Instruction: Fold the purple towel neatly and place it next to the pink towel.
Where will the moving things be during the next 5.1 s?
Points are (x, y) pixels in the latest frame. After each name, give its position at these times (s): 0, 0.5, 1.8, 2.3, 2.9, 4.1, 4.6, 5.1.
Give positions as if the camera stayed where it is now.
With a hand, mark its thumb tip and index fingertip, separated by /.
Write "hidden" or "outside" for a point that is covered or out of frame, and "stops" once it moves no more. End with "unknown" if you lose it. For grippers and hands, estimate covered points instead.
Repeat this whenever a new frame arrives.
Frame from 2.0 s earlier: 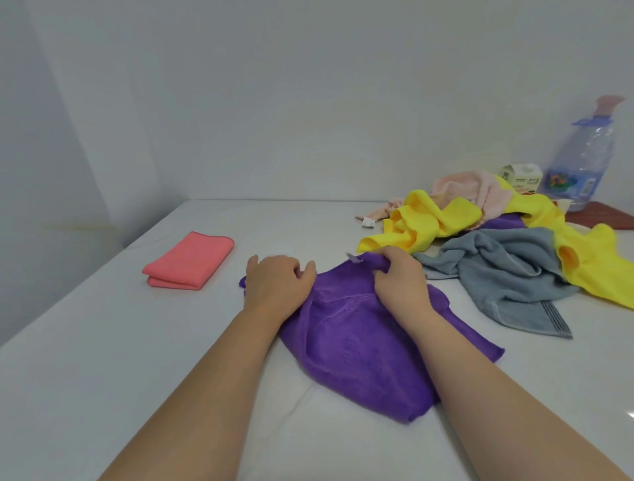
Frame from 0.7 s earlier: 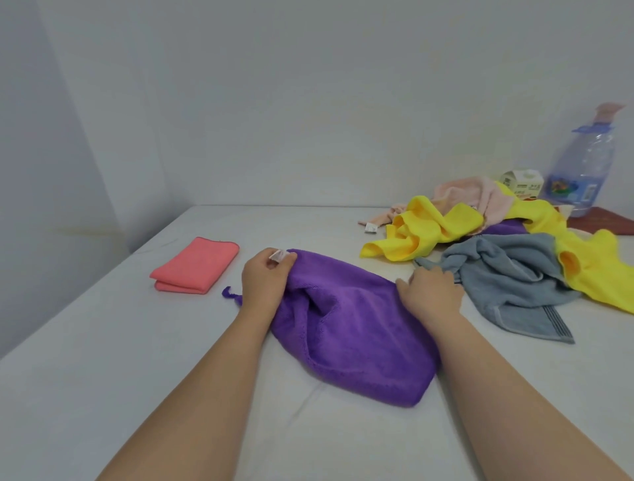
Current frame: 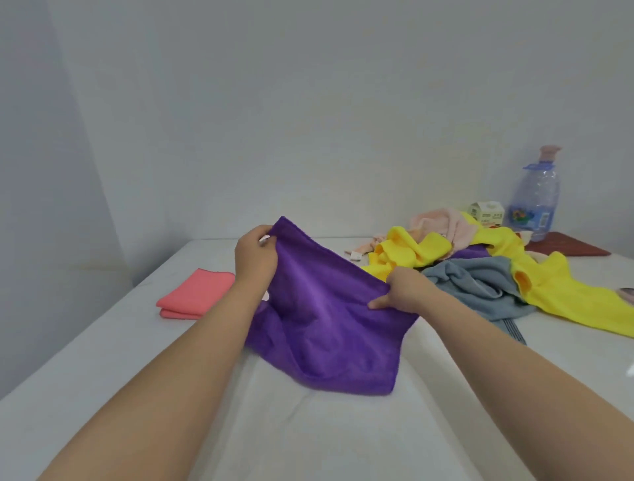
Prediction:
purple towel with hanging loop: (327, 317) (315, 284) (337, 361) (324, 308) (327, 328) (328, 333) stops
left hand: (269, 240)/(284, 230) (265, 183)/(266, 199) (251, 269)/(259, 271) (256, 239)/(263, 248) (255, 319)/(265, 315) (254, 360)/(255, 359) (298, 353)/(296, 324) (320, 311)/(314, 294)
right hand: (369, 307)/(393, 299) (383, 210)/(377, 218) (390, 265)/(385, 268) (376, 231)/(370, 237) (397, 329)/(394, 329) (410, 359)/(412, 358) (373, 344)/(373, 320) (335, 310)/(340, 295)

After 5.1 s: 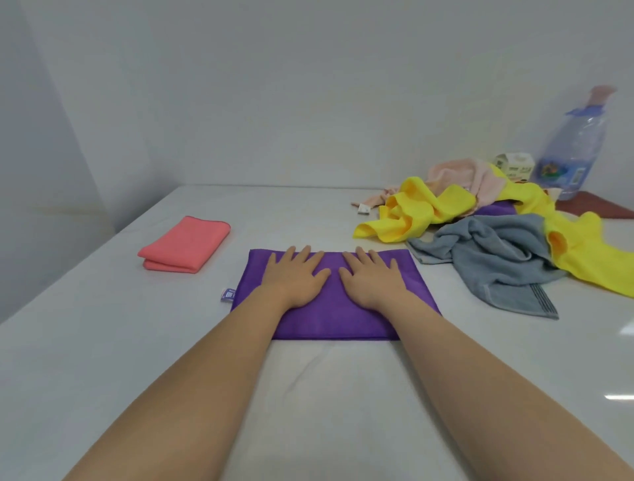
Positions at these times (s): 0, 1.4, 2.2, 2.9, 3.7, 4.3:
purple towel with hanging loop: (335, 296) (344, 294) (348, 283) (340, 256) (381, 226) (329, 307)
left hand: (326, 268)/(319, 249) (285, 263)/(273, 245) (284, 257)/(281, 230) (345, 158)/(346, 165) (296, 62)/(296, 63) (273, 227)/(279, 229)
right hand: (342, 267)/(347, 250) (396, 249)/(405, 235) (397, 216)/(396, 217) (371, 164)/(377, 165) (465, 81)/(438, 91) (387, 232)/(389, 230)

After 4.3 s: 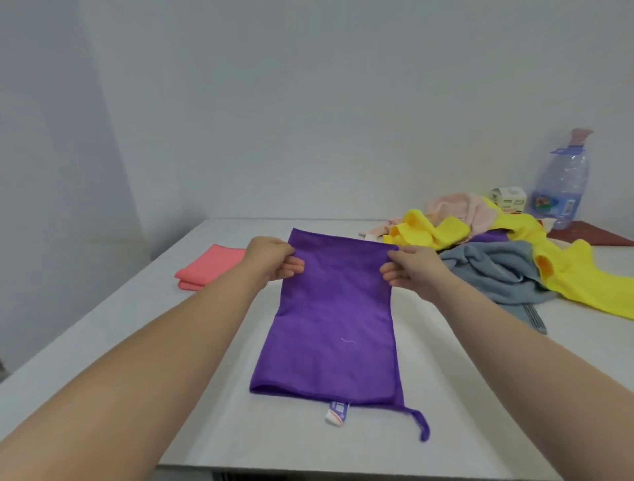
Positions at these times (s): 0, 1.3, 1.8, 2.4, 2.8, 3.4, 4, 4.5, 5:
purple towel with hanging loop: (337, 319) (340, 291) (342, 290) (340, 290) (338, 292) (327, 295) stops
left hand: (290, 251)/(295, 253) (301, 297)/(297, 274) (294, 292)/(302, 273) (295, 295)/(302, 276) (293, 303)/(301, 289) (316, 298)/(307, 278) (289, 276)/(296, 264) (291, 274)/(293, 273) (286, 274)/(288, 277)
right hand: (387, 255)/(389, 254) (393, 293)/(382, 290) (395, 284)/(385, 278) (393, 288)/(383, 285) (393, 304)/(382, 304) (330, 271)/(333, 257) (329, 283)/(335, 268) stops

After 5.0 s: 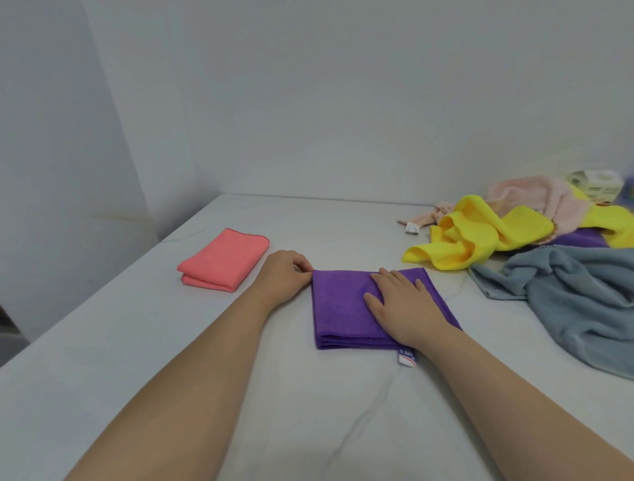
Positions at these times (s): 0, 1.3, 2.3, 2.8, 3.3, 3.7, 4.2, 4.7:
purple towel with hanging loop: (367, 311) (390, 309) (392, 284) (391, 254) (412, 268) (395, 307) (391, 295) (394, 302)
left hand: (311, 272)/(313, 276) (362, 271)/(367, 249) (386, 241)/(378, 202) (388, 196)/(388, 200) (364, 211)/(375, 200) (351, 272)/(350, 270) (344, 258)/(349, 254) (343, 277)/(350, 272)
right hand: (365, 289)/(370, 270) (422, 272)/(420, 267) (417, 242)/(424, 225) (425, 252)/(426, 243) (438, 218)/(429, 215) (414, 273)/(432, 274) (422, 268)/(422, 262) (434, 286)/(430, 283)

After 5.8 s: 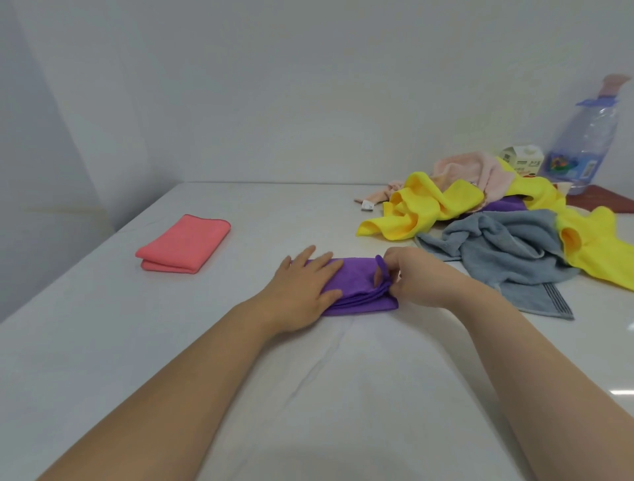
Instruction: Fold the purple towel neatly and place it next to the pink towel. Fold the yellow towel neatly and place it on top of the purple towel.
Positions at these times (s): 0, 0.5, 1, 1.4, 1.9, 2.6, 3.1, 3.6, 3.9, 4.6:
purple towel with hanging loop: (349, 286) (339, 289) (339, 289) (345, 288) (342, 281) (286, 251) (236, 240) stops
left hand: (338, 285)/(339, 256) (343, 296)/(340, 263) (315, 286)/(312, 258) (320, 291)/(310, 248) (318, 275)/(320, 265) (220, 242)/(223, 218) (190, 244)/(194, 231) (215, 245)/(216, 228) (211, 245)/(213, 230) (335, 255)/(329, 231)
right hand: (392, 284)/(373, 285) (352, 254)/(346, 243) (357, 278)/(355, 256) (366, 275)/(380, 273) (367, 264)/(367, 247) (304, 253)/(297, 245) (254, 240)/(251, 234) (254, 214)/(257, 194) (245, 237)/(249, 228) (373, 252)/(377, 241)

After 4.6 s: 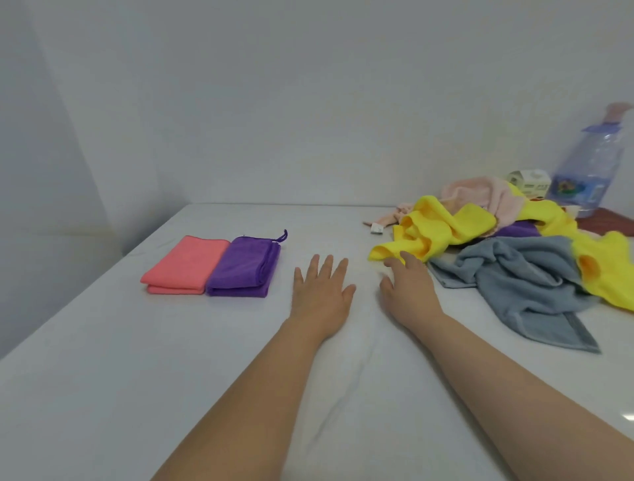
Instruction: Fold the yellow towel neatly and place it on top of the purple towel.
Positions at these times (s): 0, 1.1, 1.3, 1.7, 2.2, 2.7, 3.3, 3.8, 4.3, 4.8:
yellow towel: (430, 229) (359, 278) (350, 285) (356, 287) (343, 323) (361, 280) (389, 235) (377, 350) (385, 366) (378, 283)
left hand: (348, 283)/(341, 257) (346, 269)/(336, 256) (335, 253)/(318, 235) (353, 274)/(342, 289) (345, 277)/(337, 255) (331, 189)/(332, 198) (365, 98)/(387, 108) (279, 235)/(287, 227) (277, 258)/(286, 265) (303, 221)/(311, 226)
right hand: (387, 279)/(389, 267) (373, 279)/(388, 280) (389, 253)/(399, 279) (375, 274)/(401, 255) (393, 275)/(399, 278) (448, 203)/(447, 199) (517, 65)/(490, 69) (470, 232)/(476, 225) (447, 254)/(445, 262) (442, 222)/(445, 217)

